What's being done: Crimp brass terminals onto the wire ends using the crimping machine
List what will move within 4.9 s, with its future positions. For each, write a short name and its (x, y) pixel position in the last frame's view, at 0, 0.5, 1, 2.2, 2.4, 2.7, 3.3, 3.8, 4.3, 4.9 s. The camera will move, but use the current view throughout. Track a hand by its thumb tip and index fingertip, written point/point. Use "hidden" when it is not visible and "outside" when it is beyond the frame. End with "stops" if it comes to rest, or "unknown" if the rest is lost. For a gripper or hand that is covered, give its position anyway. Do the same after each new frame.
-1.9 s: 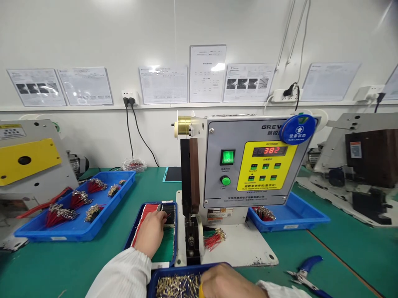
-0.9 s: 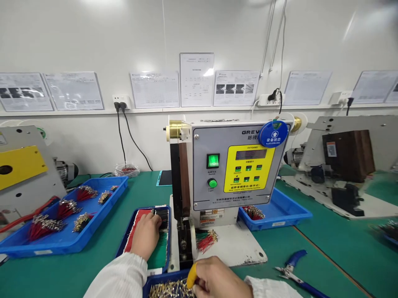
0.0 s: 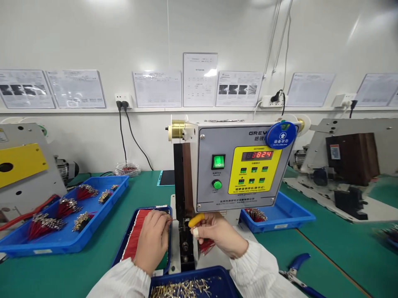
few short colored wires: (170, 219) (176, 221) (176, 220) (178, 221) (178, 221) (179, 222) (179, 222) (180, 222) (182, 222) hidden
small brass terminals: (191, 230) (188, 224) (187, 223) (186, 223) (186, 223) (186, 223) (186, 223) (185, 223) (187, 223) hidden
right hand: (190, 231)/(190, 226) (188, 220)/(190, 227) (188, 219)/(191, 227) (188, 217)/(192, 225) (187, 217)/(192, 225) (187, 218)/(192, 225) (188, 217)/(191, 225) (189, 220)/(191, 227) (189, 219)/(190, 227) (219, 230)/(215, 230)

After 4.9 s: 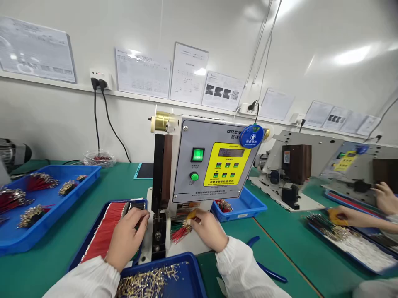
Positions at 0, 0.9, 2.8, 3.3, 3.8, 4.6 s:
bundle of crimped wires: (182, 231) (181, 232) (228, 204) hidden hidden (218, 201)
right hand: (191, 220)/(188, 220) (185, 220)/(185, 222) (234, 197)/(231, 197) unknown

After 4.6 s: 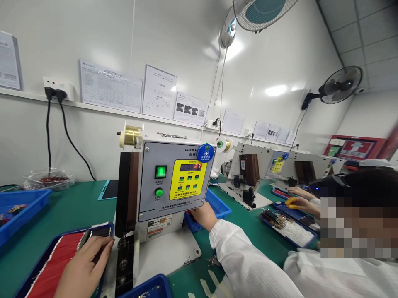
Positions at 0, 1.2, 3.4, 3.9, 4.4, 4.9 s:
right hand: (192, 206)/(187, 201) (196, 208)/(194, 204) (200, 201)/(205, 213) outside outside outside

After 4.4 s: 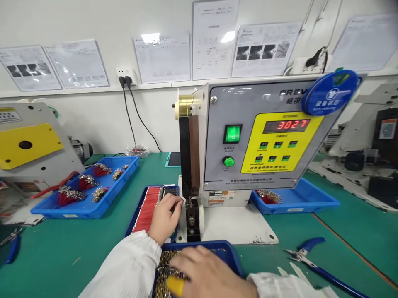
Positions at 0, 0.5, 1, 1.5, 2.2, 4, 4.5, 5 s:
few short colored wires: hidden hidden hidden hidden hidden (147, 196) (160, 192) (162, 194)
left hand: (180, 200)/(182, 205) (181, 201)/(183, 204) (180, 201)/(182, 204) (181, 201)/(183, 204) (181, 202)/(184, 205) (145, 199)/(150, 201) (158, 199)/(164, 201) (163, 208)/(167, 212)
right hand: outside/(173, 278) (197, 277)/(202, 271) (195, 293)/(199, 278) (211, 284)/(214, 276) (209, 273)/(215, 268) (199, 262)/(199, 270) unknown

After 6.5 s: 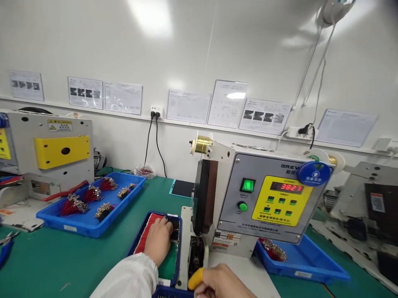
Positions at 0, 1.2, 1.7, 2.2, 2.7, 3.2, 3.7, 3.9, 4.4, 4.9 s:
few short colored wires: (168, 220) hidden hidden hidden (192, 233) (192, 232) (193, 233) stops
right hand: outside (204, 232)/(204, 237) (196, 230)/(200, 234) (203, 231)/(204, 237) (205, 234)/(206, 242) stops

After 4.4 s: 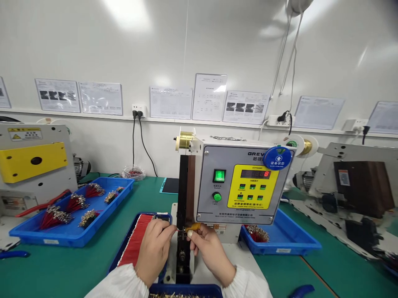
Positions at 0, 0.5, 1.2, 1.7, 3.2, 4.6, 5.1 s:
few short colored wires: (178, 230) (178, 231) (179, 230) (179, 230) (207, 247) (204, 254) (204, 254)
right hand: (187, 228)/(190, 235) (188, 229)/(190, 236) (188, 228)/(190, 234) (188, 228)/(190, 236) (216, 247)/(216, 250) outside outside

